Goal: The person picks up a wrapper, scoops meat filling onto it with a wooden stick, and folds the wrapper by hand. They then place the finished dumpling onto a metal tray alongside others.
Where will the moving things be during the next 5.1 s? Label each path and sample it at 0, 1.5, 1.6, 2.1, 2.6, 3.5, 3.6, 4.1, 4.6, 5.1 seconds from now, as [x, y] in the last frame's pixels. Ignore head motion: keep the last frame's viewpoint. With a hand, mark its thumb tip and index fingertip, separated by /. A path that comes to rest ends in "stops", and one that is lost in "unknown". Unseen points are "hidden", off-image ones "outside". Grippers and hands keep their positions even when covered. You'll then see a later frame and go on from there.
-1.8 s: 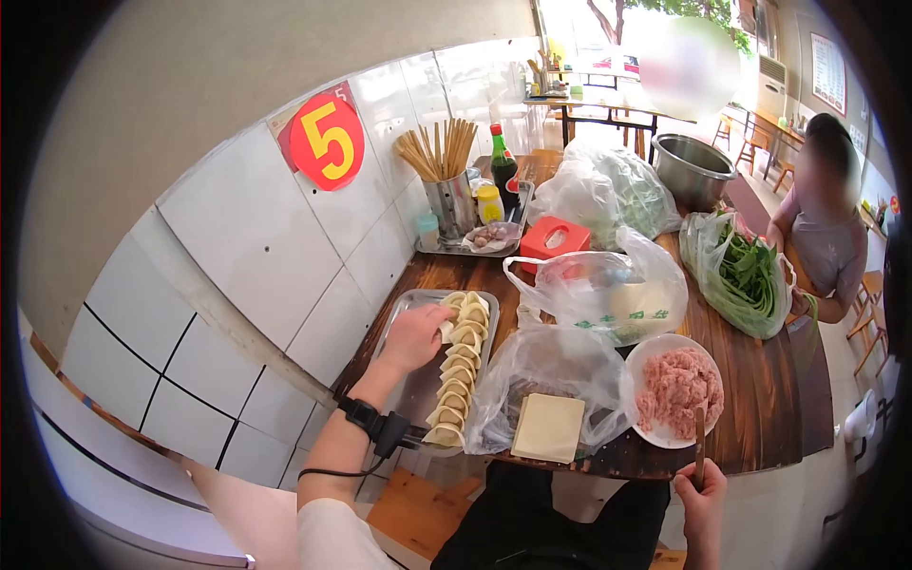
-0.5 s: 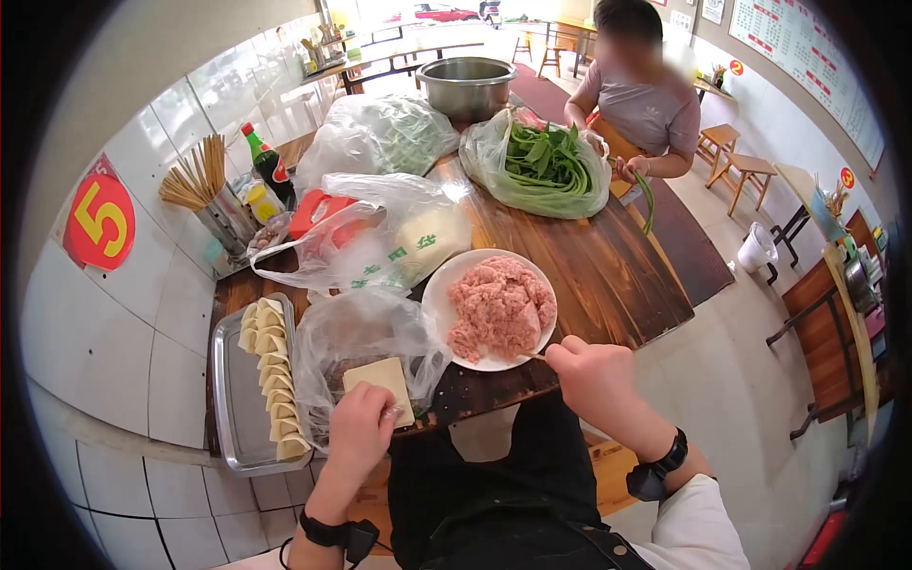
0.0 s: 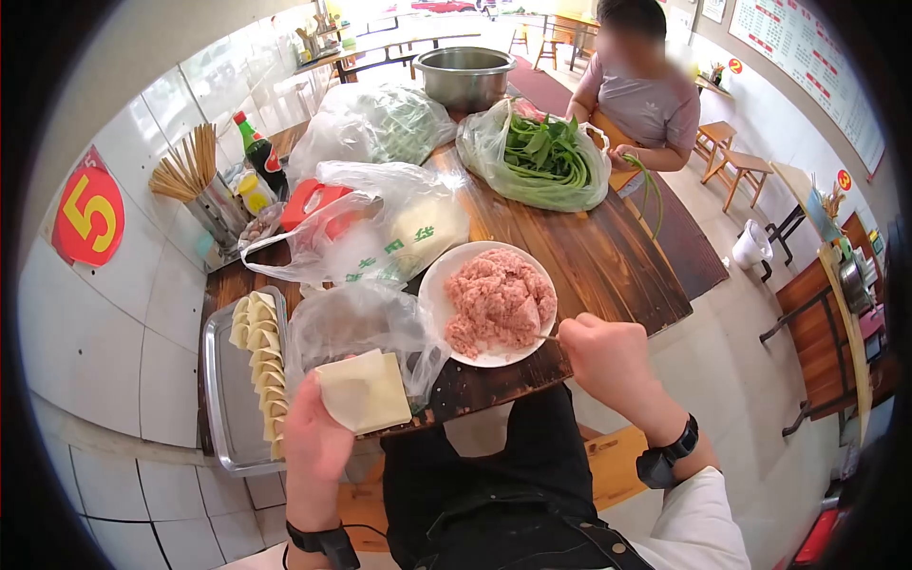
wooden stick: [550, 338] [538, 384] [552, 384] [551, 329] [447, 405] [509, 366] [519, 353] [512, 353] [504, 381] [431, 378]
dumpling wrapper: [352, 389] [491, 395] [490, 395] [498, 391] [469, 379] [469, 393] [470, 391] [470, 389] [477, 390] [473, 377]
left hand: [309, 377]/[338, 361] [464, 376]/[485, 361] [463, 377]/[484, 363] [473, 387]/[486, 358] [458, 380]/[478, 353] [464, 377]/[472, 355] [466, 378]/[474, 356] [453, 378]/[466, 358] [469, 382]/[473, 381] [473, 386]/[477, 362]
right hand: [571, 343]/[575, 345] [582, 397]/[578, 394] [599, 393]/[595, 392] [540, 371]/[531, 372] [482, 414]/[481, 394] [540, 375]/[547, 366] [547, 363]/[555, 358] [491, 404]/[501, 393] [495, 388]/[495, 377] [487, 370]/[486, 362]

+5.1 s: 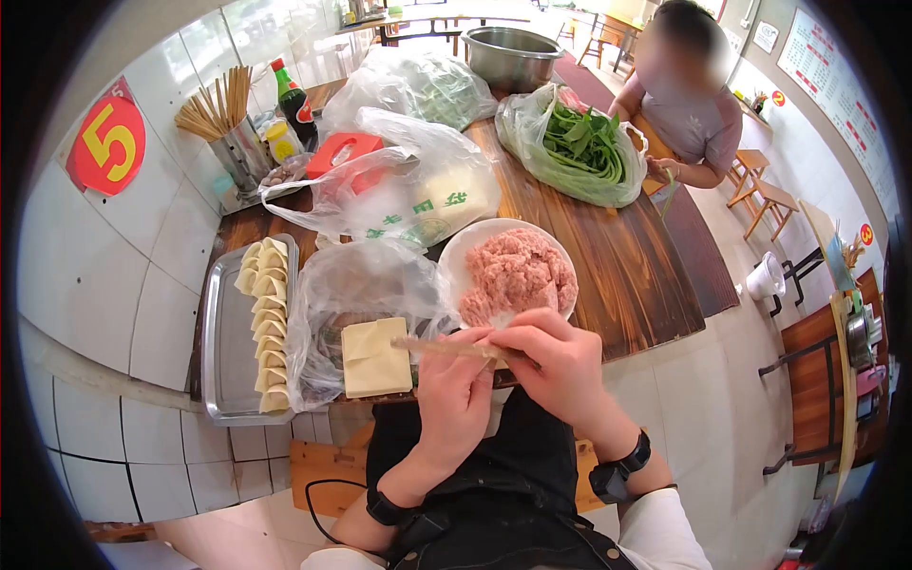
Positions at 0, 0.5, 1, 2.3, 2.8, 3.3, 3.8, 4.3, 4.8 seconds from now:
wooden stick: [445, 348] [479, 335] [519, 355] [572, 333] [580, 335] [563, 338] [559, 334] [552, 357] [569, 377]
dumpling wrapper: [487, 353] [447, 383] [232, 293] [244, 295] stops
dumpling wrapper: [376, 356] [376, 356] [376, 356] [376, 356] [378, 347] [345, 350] [434, 402] [494, 374] [489, 383]
left hand: [485, 363]/[493, 339] [455, 381]/[456, 345] [234, 293]/[233, 276] [368, 365]/[363, 343] [399, 375]/[392, 367] [361, 349]/[362, 340] [410, 386]/[434, 370] [474, 356]/[497, 344] [466, 367]/[489, 353]
right hand: [503, 348]/[505, 339] [477, 384]/[485, 369] [521, 385]/[529, 385] [601, 351]/[604, 348] [616, 352]/[621, 358] [598, 348]/[608, 353] [596, 341]/[604, 346] [590, 359]/[598, 363] [603, 392]/[605, 388]

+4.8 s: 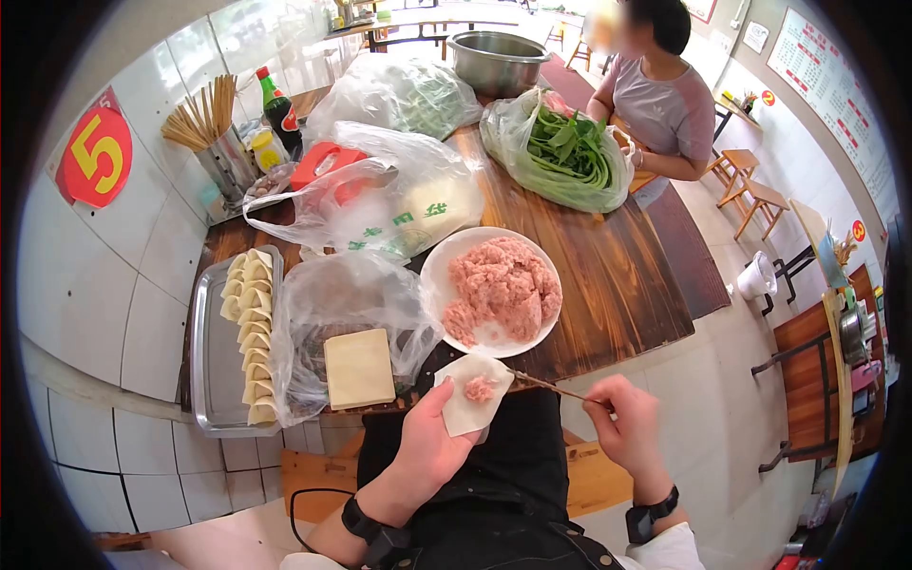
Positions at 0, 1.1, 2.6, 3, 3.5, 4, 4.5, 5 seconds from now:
wooden stick: [553, 388] [479, 397] [541, 350] [503, 382] [429, 363] [465, 345] [530, 347] [514, 361]
dumpling wrapper: [473, 393] [457, 390] [474, 388] [473, 383] [470, 373] [447, 393] [222, 326] [228, 320]
left hand: [448, 378]/[472, 364] [442, 372]/[463, 347] [448, 368]/[464, 364] [465, 375]/[465, 373] [470, 388]/[470, 369] [442, 396]/[448, 367] [219, 333]/[219, 309] [233, 329]/[228, 310]
right hand: [587, 402]/[589, 399] [493, 413]/[494, 386] [499, 389]/[503, 381] [494, 383]/[496, 378] [483, 371]/[489, 364] [459, 398]/[467, 385] [524, 384]/[531, 385] [518, 392]/[524, 395]

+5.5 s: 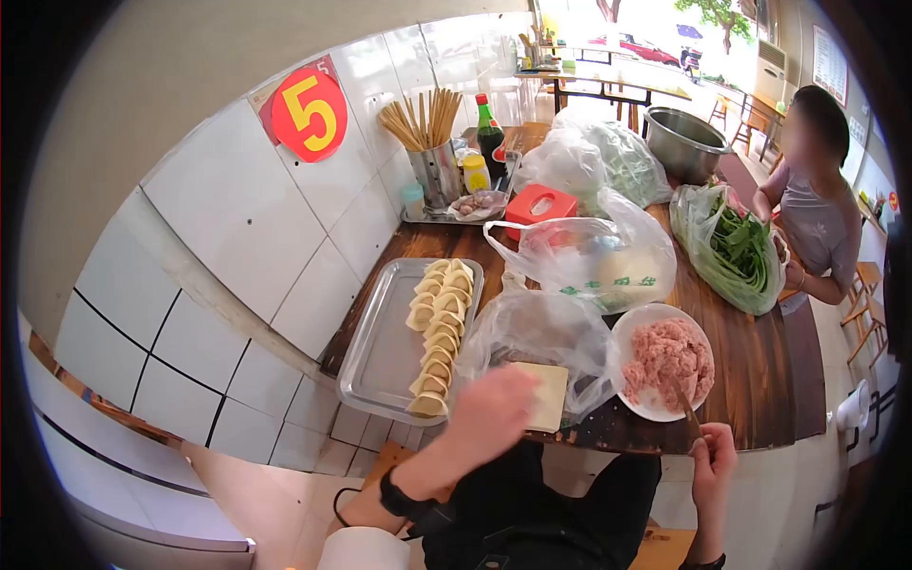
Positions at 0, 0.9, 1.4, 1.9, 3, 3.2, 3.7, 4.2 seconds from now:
wooden stick: [688, 413] [702, 420] [711, 404] [694, 415] [686, 406] [693, 399] [735, 392] [683, 418]
torn dumpling wrapper: [540, 395] [537, 387] [508, 362] [616, 464] [601, 449] [627, 463] [729, 395] [729, 395]
left hand: [540, 403]/[540, 388] [543, 421]/[542, 411] [492, 339]/[517, 331] [602, 441]/[625, 439] [583, 418]/[616, 414] [624, 439]/[647, 440] [689, 465]/[694, 463] [551, 435]/[547, 415]
right hand: [700, 437]/[703, 431] [723, 442]/[723, 444] [731, 422]/[729, 425] [719, 431]/[720, 435] [710, 423]/[713, 423] [719, 418]/[722, 417] [750, 408]/[753, 403] [699, 434]/[703, 433]

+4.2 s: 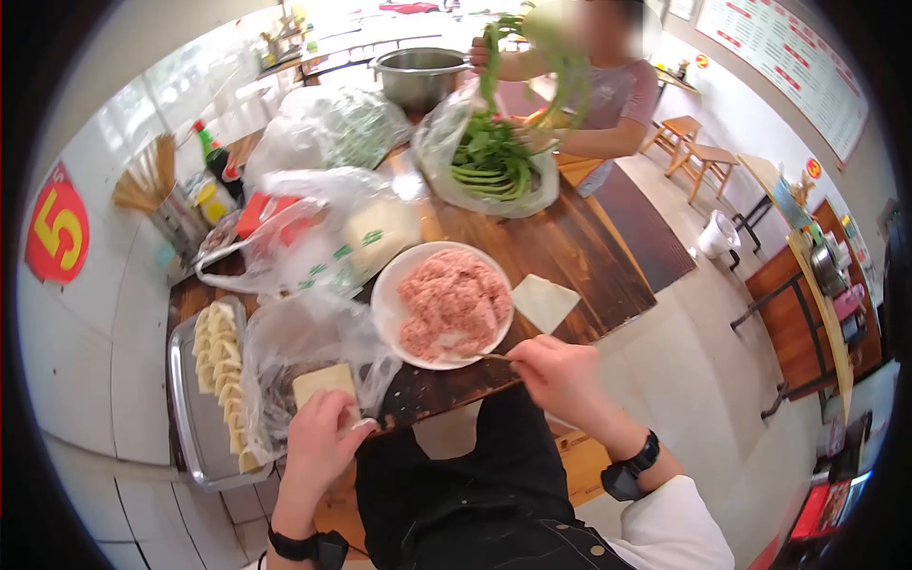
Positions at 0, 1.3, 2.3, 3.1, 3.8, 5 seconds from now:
wooden stick: [487, 355] [481, 345] [483, 386] [487, 375] [423, 376] [462, 362]
dumpling wrapper: [326, 389] [408, 439] [443, 404] [428, 395] [432, 374] [433, 385]
left hand: [366, 433]/[348, 417] [382, 423]/[402, 405] [414, 395]/[436, 373] [399, 388]/[424, 365] [412, 371]/[431, 346] [427, 376]/[435, 353]
right hand: [517, 362]/[520, 359] [524, 347]/[528, 347] [530, 393]/[527, 388] [528, 381]/[528, 376] [446, 392]/[446, 386] [443, 412]/[456, 404]

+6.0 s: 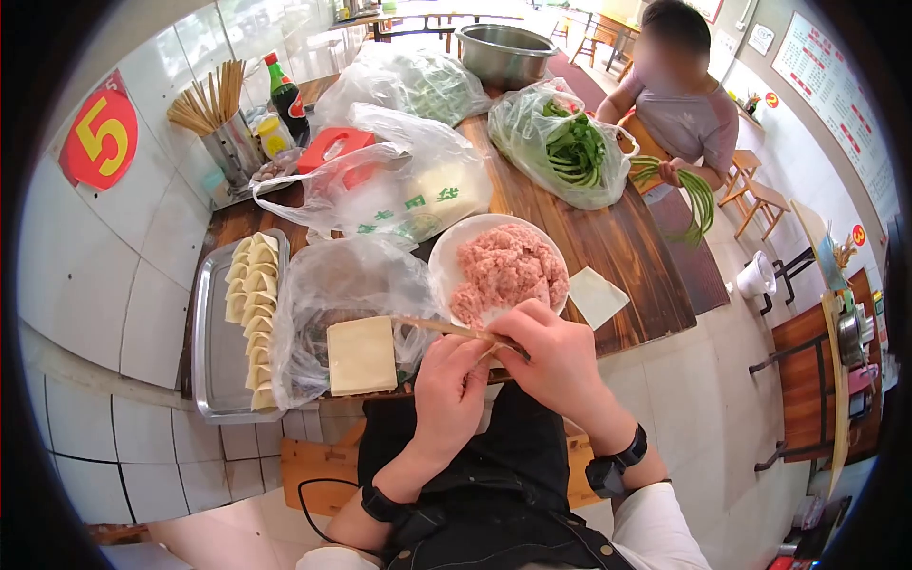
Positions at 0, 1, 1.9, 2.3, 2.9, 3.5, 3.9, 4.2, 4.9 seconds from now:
wooden stick: [450, 328] [539, 317] [550, 324] [544, 328] [557, 298] [549, 323] [533, 352] [529, 373] [527, 352]
dumpling wrapper: [489, 351] [226, 323] [234, 319] stops
dumpling wrapper: [361, 355] [361, 355] [361, 355] [361, 355] [364, 353] [451, 400] [487, 369] [483, 370] [471, 373]
left hand: [482, 357]/[486, 339] [221, 332]/[222, 303] [286, 353]/[268, 326] [385, 380]/[377, 370] [353, 347]/[353, 343] [421, 381]/[444, 366] [459, 344]/[488, 334] [459, 347]/[485, 335] [447, 354]/[474, 344]
right hand: [500, 343]/[505, 335] [529, 365]/[536, 354] [549, 358]/[551, 350] [580, 340]/[568, 336] [583, 318]/[580, 313] [577, 328]/[577, 329] [571, 363]/[569, 363] [577, 396]/[564, 389] [571, 364]/[568, 361]

